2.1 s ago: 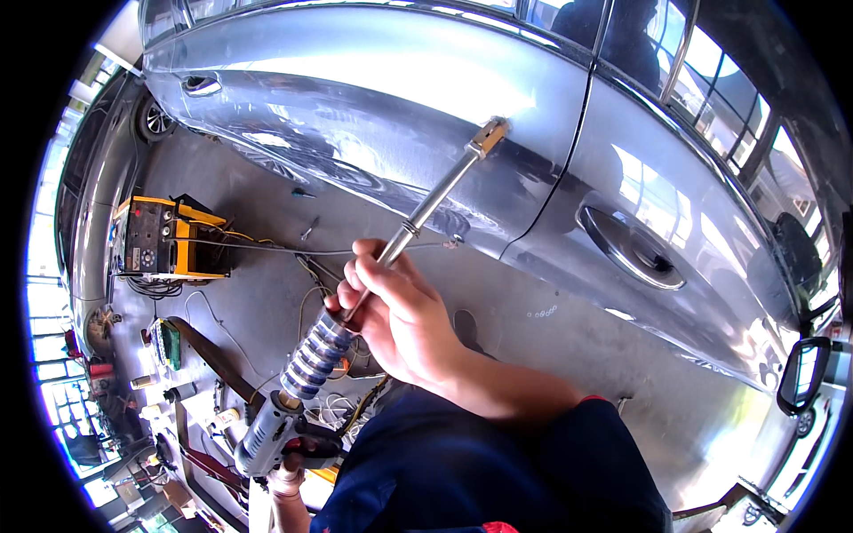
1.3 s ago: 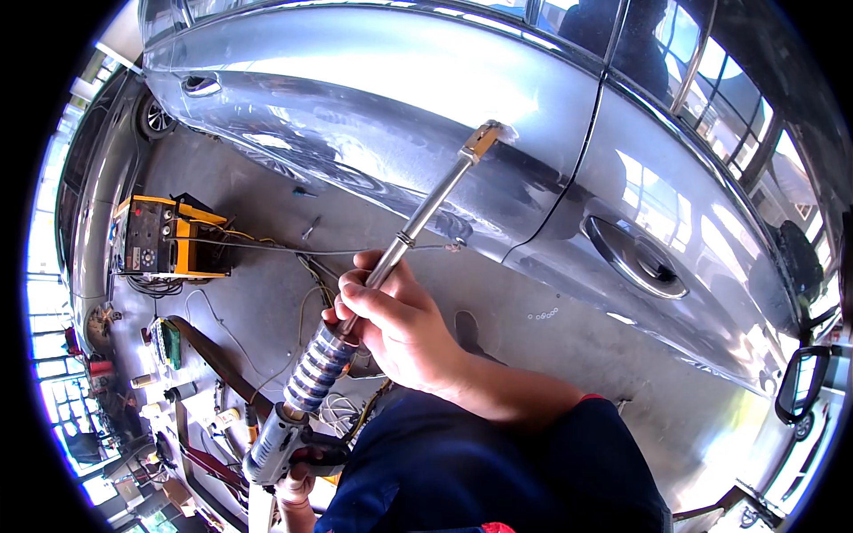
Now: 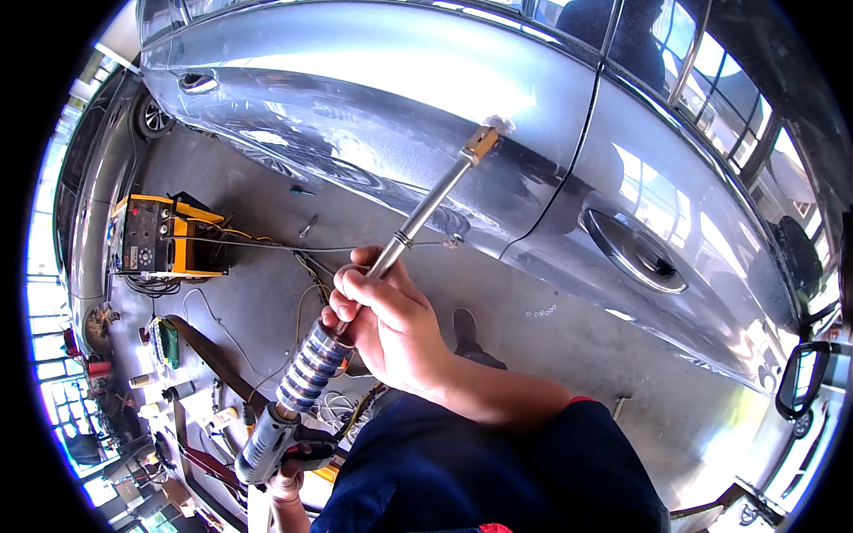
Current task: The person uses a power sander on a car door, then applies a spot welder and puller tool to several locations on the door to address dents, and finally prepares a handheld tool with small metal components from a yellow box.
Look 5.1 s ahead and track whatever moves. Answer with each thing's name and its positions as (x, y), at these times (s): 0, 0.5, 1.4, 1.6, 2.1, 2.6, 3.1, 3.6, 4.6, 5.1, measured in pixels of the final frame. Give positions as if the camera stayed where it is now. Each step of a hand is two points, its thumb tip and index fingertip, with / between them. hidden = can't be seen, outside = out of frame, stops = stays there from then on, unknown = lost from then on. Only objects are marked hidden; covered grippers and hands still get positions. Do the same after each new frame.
left hand: (294, 470)/(282, 430) (295, 468)/(288, 430) (296, 463)/(293, 422) (299, 464)/(288, 427) (300, 466)/(293, 429) (292, 466)/(290, 428) (297, 459)/(301, 431) (288, 461)/(279, 424) (294, 463)/(286, 428) (299, 464)/(295, 426)
right hand: (356, 278)/(358, 256) (359, 271)/(361, 245) (339, 282)/(331, 263) (387, 226)/(365, 245) (358, 267)/(360, 247) (350, 266)/(353, 242) (328, 276)/(320, 268) (364, 218)/(357, 264) (345, 279)/(345, 256) (327, 298)/(311, 297)

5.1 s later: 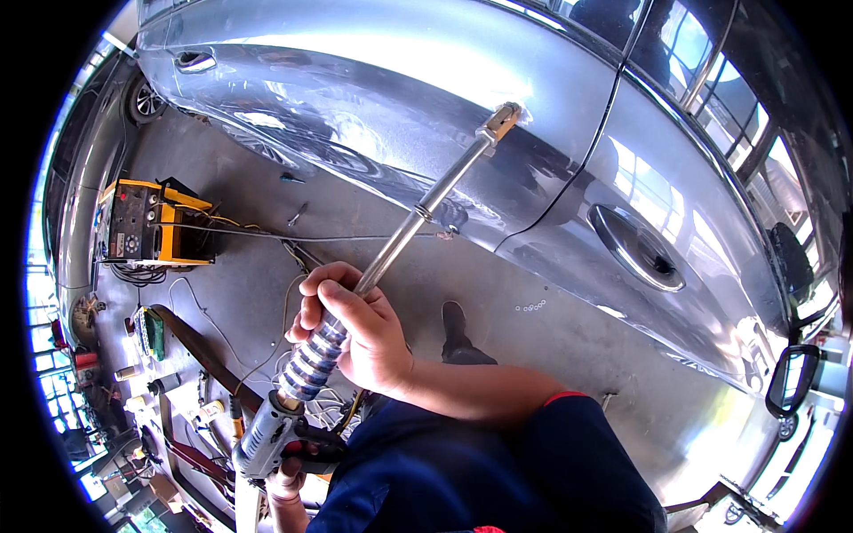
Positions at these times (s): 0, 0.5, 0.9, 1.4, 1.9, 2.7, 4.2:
gray spot welding gun: (273, 438) (260, 437) (274, 438) (272, 433) (276, 432) (273, 437) (500, 405)
steel slide hammer puller with brass tip: (399, 240) (399, 236) (407, 244) (408, 238) (402, 241) (409, 247) (623, 399)
left hand: (293, 463)/(287, 422) (279, 462)/(268, 422) (290, 462)/(281, 421) (288, 457)/(286, 426) (296, 457)/(293, 421) (291, 455)/(276, 418) (484, 39)/(419, 1)
right hand: (329, 287)/(311, 285) (372, 215)/(364, 246) (376, 261)/(374, 248) (370, 258)/(365, 241) (325, 290)/(318, 284) (366, 281)/(371, 257) (615, 379)/(608, 404)

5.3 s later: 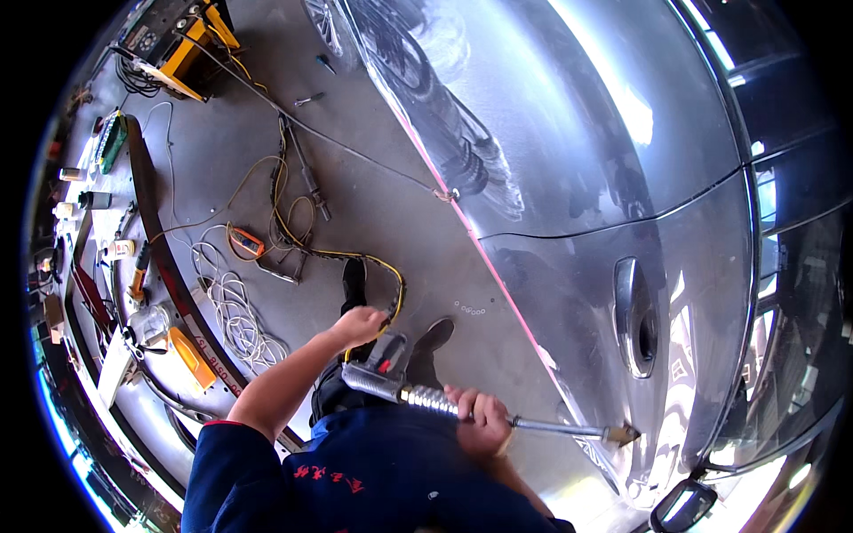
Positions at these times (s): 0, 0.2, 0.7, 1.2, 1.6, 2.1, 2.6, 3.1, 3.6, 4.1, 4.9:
gray spot welding gun: (377, 372) (356, 352) (312, 346) (281, 378) (234, 395) (297, 450) (283, 441) (263, 424) (261, 420) (260, 416) (246, 397)
steel slide hammer puller with brass tip: (513, 421) (486, 405) (305, 218) (166, 249) (127, 288) (216, 387) (220, 406) stops
small brass electrode tip: hidden hidden hidden hidden hidden hidden hidden hidden hidden (194, 365) (175, 414)
left hand: (382, 318)/(382, 322) (365, 311)/(374, 327) (307, 322)/(328, 325) (265, 365)/(284, 366) (223, 389)/(234, 389) (288, 448)/(287, 435) (274, 438)/(277, 427) (254, 422)/(260, 414) (256, 420)/(256, 412) (252, 415)/(254, 406) (233, 392)/(245, 383)
right hand: (494, 397)/(480, 422) (435, 375)/(427, 406) (235, 316)/(243, 288) (127, 172)/(134, 165) (134, 293)/(135, 286) (207, 396)/(207, 389) (212, 405)/(212, 399) (198, 354)/(197, 346) (202, 353)/(202, 344) (185, 362)/(189, 359) (171, 410)/(169, 403)

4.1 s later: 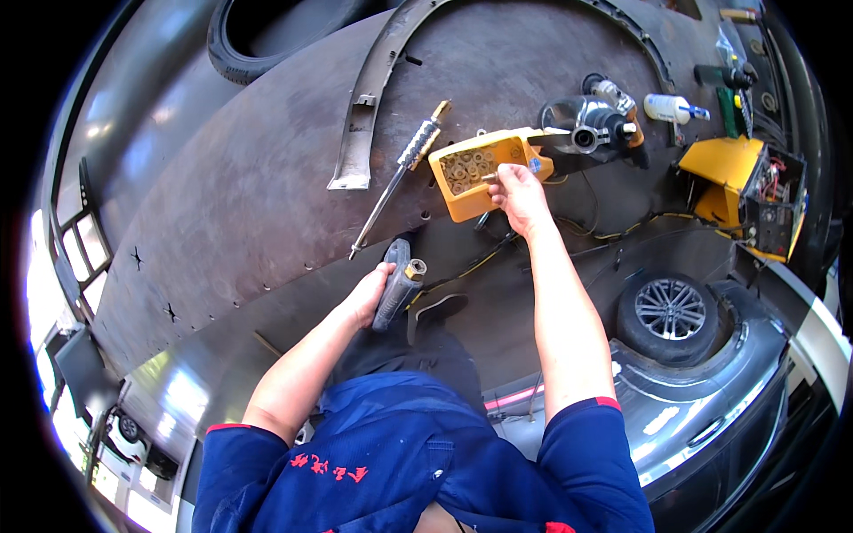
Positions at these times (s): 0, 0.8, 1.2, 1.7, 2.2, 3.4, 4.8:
gray spot welding gun: (397, 285) (446, 304) (501, 375) (509, 424) (493, 425) (502, 383) (549, 372)
small brass electrode tip: (489, 177) (533, 354) (570, 447) (538, 490) (501, 507) (554, 460) (595, 453)
left hand: (392, 261)/(408, 271) (457, 288)/(460, 300) (520, 365)/(512, 377) (528, 428)/(505, 430) (506, 434)/(484, 435) (530, 377)/(506, 378) (573, 374)/(552, 372)
right hand: (500, 165)/(498, 169) (542, 352)/(548, 336) (569, 451)/(575, 440) (535, 492)/(543, 486) (496, 509)/(504, 500) (545, 460)/(550, 453) (597, 452)/(586, 451)

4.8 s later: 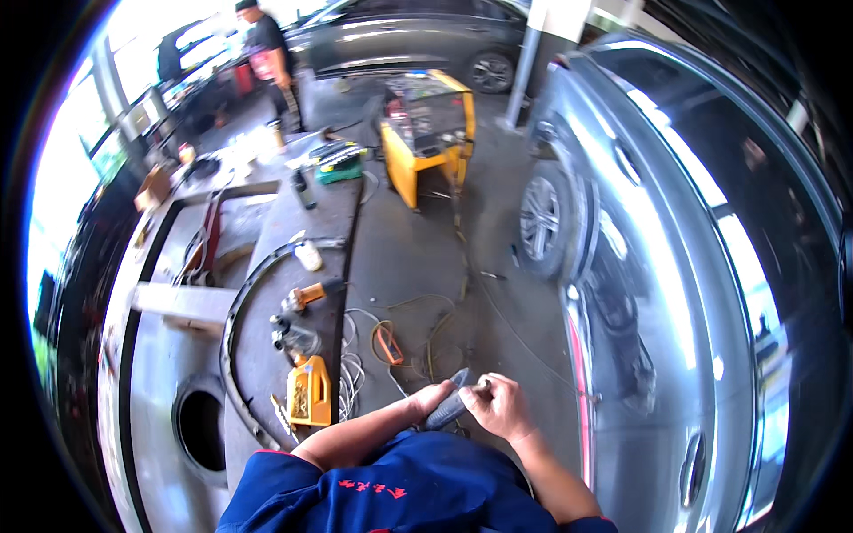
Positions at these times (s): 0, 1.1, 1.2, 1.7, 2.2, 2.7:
gray spot welding gun: (448, 404) (484, 441) (489, 452) (465, 494) (394, 450) (325, 419)
small brass electrode tip: (480, 386) (539, 488) (544, 507) (524, 531) (401, 397) (311, 372)
left hand: (453, 383)/(461, 398) (509, 447)/(499, 452) (512, 462)/(501, 464) (496, 492)/(486, 501) (391, 442)/(405, 461) (314, 415)/(336, 427)
right hand: (465, 389)/(479, 396) (533, 487)/(531, 491) (538, 506)/(536, 507) outside/(524, 528) (438, 494)/(441, 481) (393, 465)/(396, 456)

